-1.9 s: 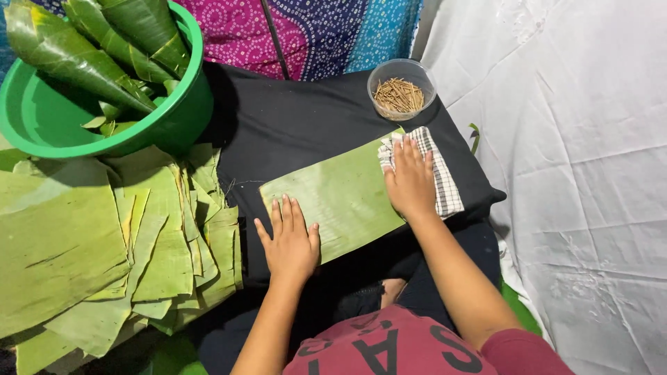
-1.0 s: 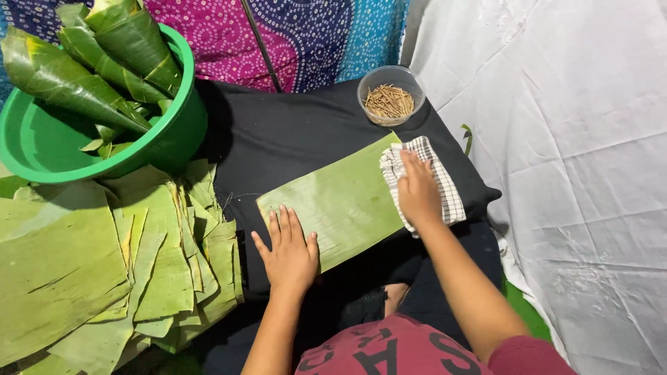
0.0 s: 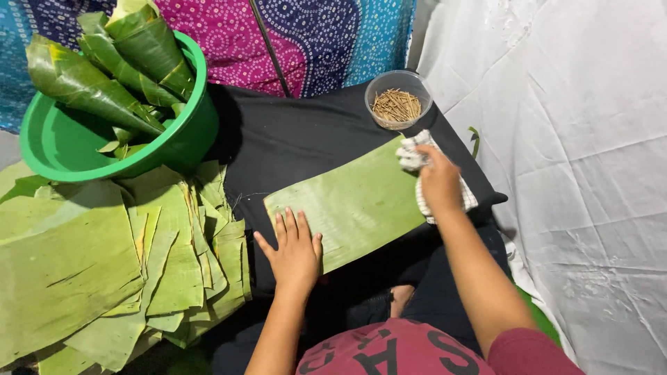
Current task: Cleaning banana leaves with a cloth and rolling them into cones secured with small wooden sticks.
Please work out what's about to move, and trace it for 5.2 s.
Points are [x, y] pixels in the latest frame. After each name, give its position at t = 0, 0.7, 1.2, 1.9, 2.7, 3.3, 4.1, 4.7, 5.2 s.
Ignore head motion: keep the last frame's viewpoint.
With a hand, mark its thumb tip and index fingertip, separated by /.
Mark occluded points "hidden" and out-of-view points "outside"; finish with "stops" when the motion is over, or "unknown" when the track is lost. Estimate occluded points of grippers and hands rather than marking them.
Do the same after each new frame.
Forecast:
checkered white cloth: [434, 175] [449, 174] stops
banana leaf piece: [352, 203] [340, 210] [339, 202] [319, 226] [364, 216] [341, 239] [365, 233] [368, 260] [352, 257]
left hand: [319, 235]/[299, 213] [334, 241]/[346, 229] [363, 238]/[364, 217] [335, 238]/[340, 219] [317, 241]/[307, 201] [321, 247]/[300, 215] [319, 270]/[322, 258] [316, 313]/[332, 259] [303, 276]/[306, 252]
right hand: [430, 175]/[417, 153] [411, 255]/[407, 201] [427, 219]/[421, 199] [422, 227]/[430, 181] [352, 220]/[336, 195] [316, 214]/[308, 204] [351, 230]/[356, 206] [370, 252]/[361, 234] [429, 218]/[419, 212]

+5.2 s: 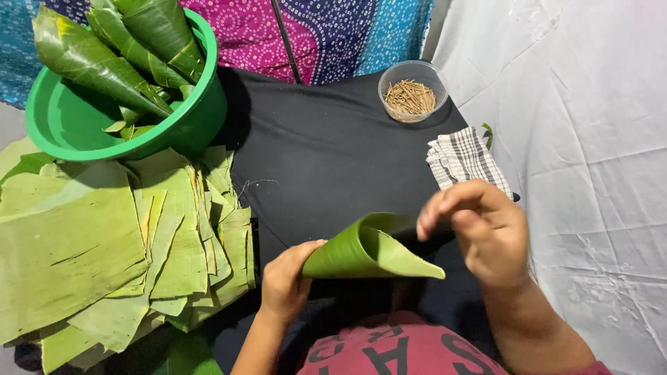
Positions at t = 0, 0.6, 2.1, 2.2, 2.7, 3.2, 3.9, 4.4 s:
banana leaf piece: [367, 251] [364, 206] [374, 219] [378, 226] [375, 191] [358, 199] [344, 193] [331, 199]
left hand: [316, 268]/[321, 243] [339, 257]/[346, 221] [364, 241]/[348, 190] [386, 247]/[379, 187] [376, 214]/[368, 149] [349, 207]/[357, 200] [342, 204]/[340, 195] [336, 213]/[332, 199]
right hand: [457, 214]/[447, 207] [382, 242]/[389, 173] [383, 235]/[384, 204] [383, 240]/[386, 207] [394, 160]/[394, 148] [401, 111]/[404, 114] [404, 103]/[411, 101] [362, 210]/[362, 211]

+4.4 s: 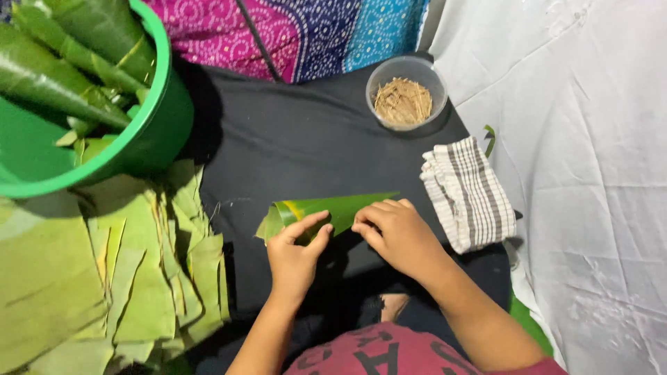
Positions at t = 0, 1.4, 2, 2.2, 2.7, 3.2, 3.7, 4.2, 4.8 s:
banana leaf piece: [323, 215] [316, 241] [314, 250] [317, 248] [323, 243] [321, 243] [320, 244] [314, 240] [319, 247]
left hand: [329, 230]/[324, 214] [337, 258]/[339, 247] [337, 262]/[337, 246] [331, 255]/[329, 238] [332, 248]/[329, 232] [333, 247]/[329, 233] [333, 247]/[329, 234] [335, 249]/[324, 227] [334, 247]/[308, 198]
right hand: [358, 227]/[358, 228] [353, 245]/[354, 244] [354, 248]/[356, 251] [354, 248]/[352, 251] [349, 246]/[349, 246] [346, 245]/[346, 246] [344, 245]/[342, 247] [347, 257]/[350, 262] [341, 261]/[344, 233]

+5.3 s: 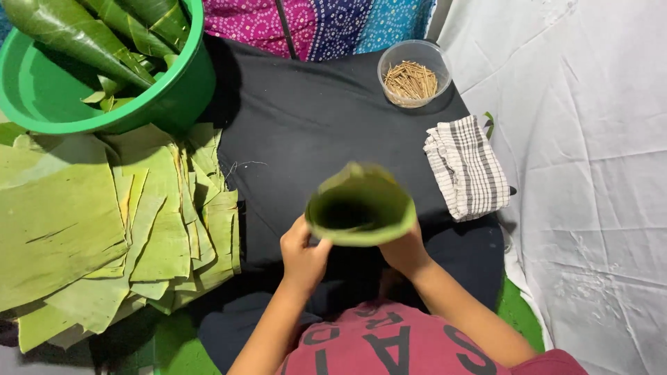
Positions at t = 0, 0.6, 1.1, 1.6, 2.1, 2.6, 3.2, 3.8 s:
banana leaf piece: [361, 206] [312, 194] [319, 192] [225, 135] outside [189, 28] outside outside
left hand: [333, 225]/[324, 206] [332, 219]/[347, 211] [328, 230]/[335, 212] [255, 194]/[224, 168] [178, 48]/[159, 19] [184, 70]/[171, 52] [198, 245]/[152, 221] [134, 239]/[127, 234]
right hand: [359, 227]/[371, 195] [335, 249]/[347, 221] [329, 257]/[334, 240] [281, 190]/[288, 125] [195, 26]/outside [202, 75]/[185, 29] [218, 228]/[225, 227] [203, 222]/[215, 221]

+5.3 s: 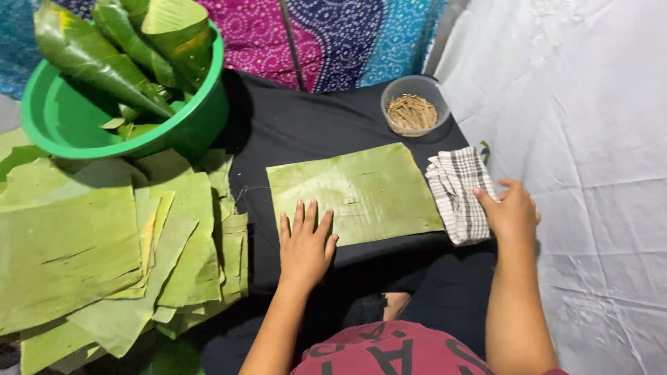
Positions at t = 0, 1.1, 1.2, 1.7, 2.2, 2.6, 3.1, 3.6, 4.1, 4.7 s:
checkered white cloth: [462, 194] [301, 210] [302, 208] [395, 172] [351, 205] [392, 190] [317, 198] [423, 207] [460, 196] [453, 199]
banana leaf piece: [352, 196] [370, 199] [372, 197] [359, 208] [365, 202] [362, 204] [367, 200] [358, 207] [355, 218] [356, 202]
left hand: [336, 236]/[331, 212] [294, 228]/[291, 209] [293, 227]/[289, 209] [296, 231]/[292, 205] [294, 229]/[290, 203] [292, 228]/[283, 202] [290, 229]/[283, 205] [300, 231]/[311, 208] [304, 287]/[325, 258] [279, 190]/[274, 180]
right hand: [478, 192]/[501, 186] [304, 222]/[295, 194] [305, 220]/[296, 192] [390, 180]/[401, 157] [353, 211]/[357, 183] [388, 197]/[399, 174] [319, 203]/[319, 179] [426, 214]/[419, 185] [420, 267]/[410, 212] [455, 174]/[472, 173]

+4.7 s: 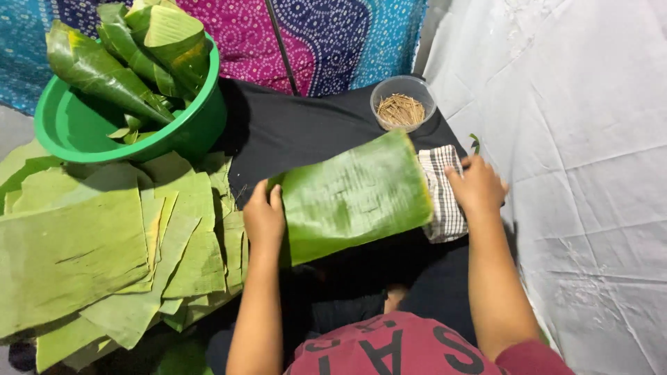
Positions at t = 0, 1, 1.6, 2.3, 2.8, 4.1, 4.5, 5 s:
checkered white cloth: [446, 193] [328, 212] [391, 179] [417, 193] [329, 212] [482, 174] [440, 185] [440, 185]
banana leaf piece: [352, 198] [373, 195] [364, 203] [365, 200] [378, 199] [372, 221] [358, 219] [331, 227]
left hand: [278, 189]/[273, 180] [302, 227]/[299, 210] [304, 230]/[307, 205] [303, 229]/[302, 204] [310, 231]/[302, 213] [331, 298]/[326, 250] [307, 284]/[315, 261] [305, 269]/[234, 215]
right hand: [448, 168]/[463, 167] [315, 217]/[310, 199] [379, 179]/[382, 157] [408, 194]/[408, 171] [317, 221]/[308, 196] [490, 211]/[488, 171] [370, 258]/[369, 193] [378, 208]/[370, 193]

